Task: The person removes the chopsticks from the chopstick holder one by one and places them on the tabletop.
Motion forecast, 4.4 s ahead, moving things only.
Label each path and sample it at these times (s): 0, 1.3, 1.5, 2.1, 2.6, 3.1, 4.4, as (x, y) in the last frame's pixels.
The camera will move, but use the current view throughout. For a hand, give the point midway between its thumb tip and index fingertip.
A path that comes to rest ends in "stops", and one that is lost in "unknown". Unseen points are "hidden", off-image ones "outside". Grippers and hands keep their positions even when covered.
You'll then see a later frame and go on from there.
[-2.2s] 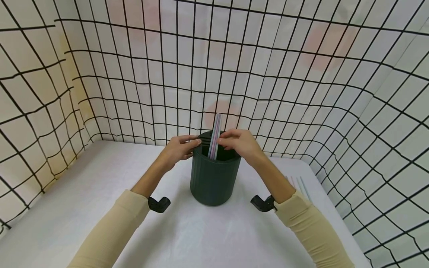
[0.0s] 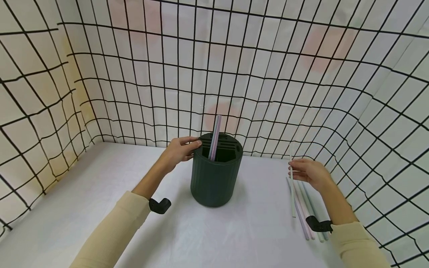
pale green chopstick: (292, 183) (293, 209) (293, 210) stops
pale purple chopstick: (217, 138) (217, 138) (217, 138) (217, 138) (217, 138) (217, 138) (229, 124)
right hand: (291, 163) (290, 191) (290, 191) (289, 181) (257, 145) (221, 139) (234, 117)

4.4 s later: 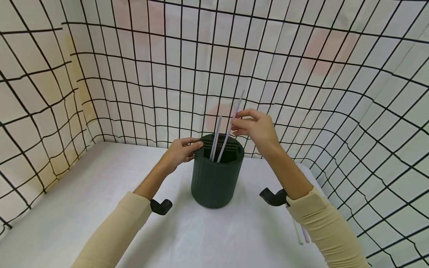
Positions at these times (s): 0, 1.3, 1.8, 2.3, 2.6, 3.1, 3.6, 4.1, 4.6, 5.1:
pale purple chopstick: (231, 125) (289, 147) (290, 180) (288, 203) (288, 209) stops
right hand: (236, 119) (290, 130) (290, 161) (285, 184) (284, 191) (285, 194) (288, 192) (277, 170) (245, 141) (220, 139)

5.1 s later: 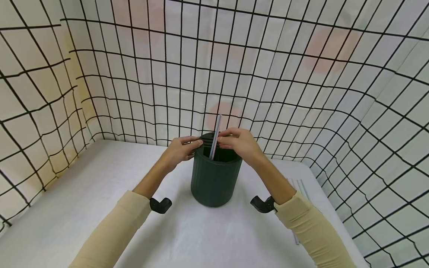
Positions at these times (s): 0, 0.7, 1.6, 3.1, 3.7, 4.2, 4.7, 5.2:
pale pink chopstick: (214, 137) (217, 137) (249, 118) (286, 198) (285, 209) stops
right hand: (220, 137) (221, 136) (258, 101) (284, 172) (281, 189) (282, 191) (285, 187) (266, 155)

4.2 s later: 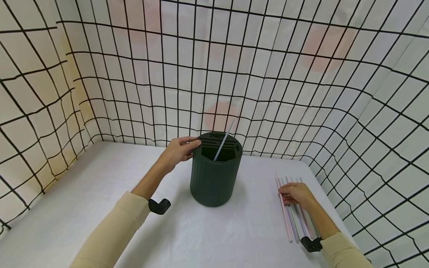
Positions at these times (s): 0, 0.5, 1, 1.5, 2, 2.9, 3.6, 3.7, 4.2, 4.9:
pale blue chopstick: (225, 140) (225, 140) (225, 140) (225, 140) (224, 140) (235, 126) (271, 124) (273, 129) (283, 153) (280, 195)
right hand: (281, 190) (284, 186) (264, 154) (235, 139) (226, 143) (241, 119) (277, 111) (281, 116) (288, 139) (279, 171)

